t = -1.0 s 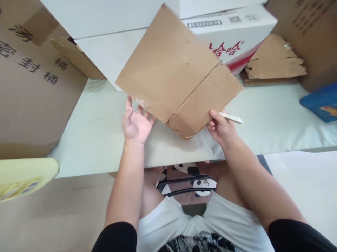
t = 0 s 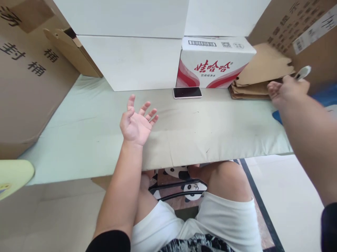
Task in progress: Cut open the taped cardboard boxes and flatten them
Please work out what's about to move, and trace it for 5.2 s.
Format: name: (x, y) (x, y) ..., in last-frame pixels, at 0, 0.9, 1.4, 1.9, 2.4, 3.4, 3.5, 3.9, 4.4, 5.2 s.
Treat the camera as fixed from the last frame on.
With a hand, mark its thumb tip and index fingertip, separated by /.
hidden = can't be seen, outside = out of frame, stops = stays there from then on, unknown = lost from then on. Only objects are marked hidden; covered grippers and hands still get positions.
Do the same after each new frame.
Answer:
white utility knife: (291, 118) (169, 109) (73, 99) (67, 49) (88, 112) (194, 167) (185, 172) (211, 161) (230, 134) (216, 137)
small taped cardboard box: (75, 54) (75, 54) (75, 54) (73, 58) (73, 131) (169, 142) (171, 141) (175, 141) (181, 136) (186, 134)
left hand: (135, 107)/(134, 97) (151, 135)/(150, 125) (84, 120)/(83, 120) (80, 126)/(80, 122) (20, 140)/(27, 139) (156, 114)/(151, 101) (160, 113)/(153, 98) (151, 114)/(151, 110) (147, 113)/(145, 120) (157, 104)/(157, 116)

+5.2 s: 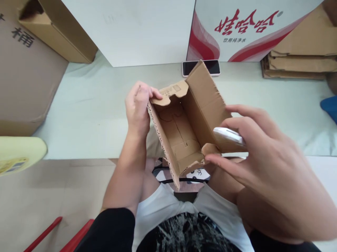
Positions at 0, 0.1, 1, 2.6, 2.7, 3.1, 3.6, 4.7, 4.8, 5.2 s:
white utility knife: (229, 135) (226, 148) (207, 143) (226, 118) (227, 121) (221, 117) (290, 118) (256, 125) (256, 125) (253, 128)
small taped cardboard box: (187, 126) (185, 129) (159, 120) (177, 80) (188, 86) (198, 109) (204, 113) (196, 115) stops
left hand: (147, 83)/(151, 101) (148, 81)/(152, 100) (115, 77)/(137, 93) (143, 87)/(165, 102) (160, 95)/(169, 100) (162, 99)/(157, 79) (192, 121)/(191, 94) (192, 124)/(196, 113) stops
right hand: (209, 151)/(219, 135) (209, 156)/(217, 137) (188, 142)/(193, 107) (201, 126)/(198, 102) (203, 125)/(198, 107) (203, 119)/(196, 118) (247, 108)/(250, 90) (215, 107)/(212, 110) (214, 108)/(210, 110) (209, 111)/(207, 111)

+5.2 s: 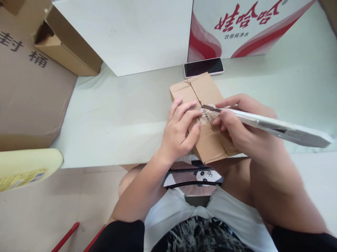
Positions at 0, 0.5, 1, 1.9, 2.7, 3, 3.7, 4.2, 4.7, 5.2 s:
white utility knife: (269, 126) (261, 125) (278, 123) (294, 133) (270, 135) (264, 129) (260, 131) (258, 128) stops
left hand: (199, 125)/(203, 116) (199, 124)/(201, 116) (199, 124)/(201, 117) (197, 125)/(201, 115) (190, 124)/(195, 118) (191, 124)/(199, 116) (185, 127)/(202, 111) (187, 127)/(208, 113) (188, 126)/(195, 114) (190, 125)/(192, 108)
right hand: (217, 111)/(215, 112) (213, 114)/(210, 113) (223, 114)/(219, 121) (249, 119)/(240, 129) (230, 131)/(233, 106) (223, 125)/(226, 103) (220, 126)/(221, 105) stops

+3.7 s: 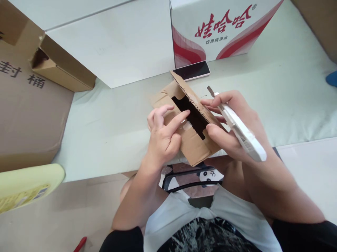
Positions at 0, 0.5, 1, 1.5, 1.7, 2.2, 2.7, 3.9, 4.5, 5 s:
white utility knife: (240, 128) (238, 126) (237, 125) (237, 125) (237, 125) (234, 126) (231, 129) (225, 107) (222, 107) (220, 112)
small taped cardboard box: (188, 120) (188, 120) (188, 119) (188, 119) (188, 119) (188, 119) (188, 120) (159, 105) (158, 97) (164, 104)
left hand: (175, 130)/(189, 114) (177, 130)/(194, 116) (178, 129)/(183, 117) (179, 129)/(179, 112) (178, 129)/(177, 113) (179, 128)/(184, 117) (177, 129)/(186, 117) (126, 118)/(121, 108) (130, 123)/(128, 111) (142, 120)/(140, 111)
right hand: (205, 127)/(203, 107) (204, 128)/(204, 107) (204, 127)/(204, 107) (204, 127)/(205, 107) (205, 126)/(205, 109) (205, 127)/(207, 110) (206, 128)/(207, 111) (208, 102)/(212, 98) (201, 102)/(208, 101) (200, 113)/(211, 101)

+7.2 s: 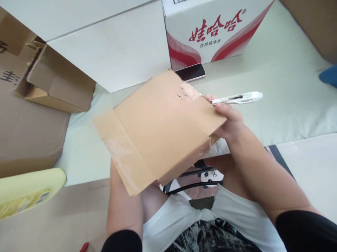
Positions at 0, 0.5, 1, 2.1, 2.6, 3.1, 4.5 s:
white utility knife: (237, 99) (225, 110) (222, 112) (227, 116) outside hidden hidden
small taped cardboard box: (161, 132) (166, 134) (164, 136) (159, 89) outside (276, 23) (276, 23)
right hand: (214, 105)/(209, 105) (204, 109)/(208, 103) (194, 113)/(206, 103) (193, 115)/(196, 111) outside unknown

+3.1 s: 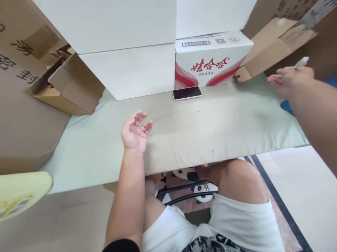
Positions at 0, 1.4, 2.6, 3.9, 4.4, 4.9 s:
white utility knife: hidden hidden (210, 139) (202, 122) (221, 122) (223, 123)
small taped cardboard box: (68, 87) hidden (176, 132) (150, 101) (180, 117) (183, 118)
left hand: (134, 119)/(140, 113) (69, 140)/(73, 155) (158, 117)/(163, 114) (123, 115)/(132, 114) (165, 135)/(163, 140) (173, 128)/(178, 119)

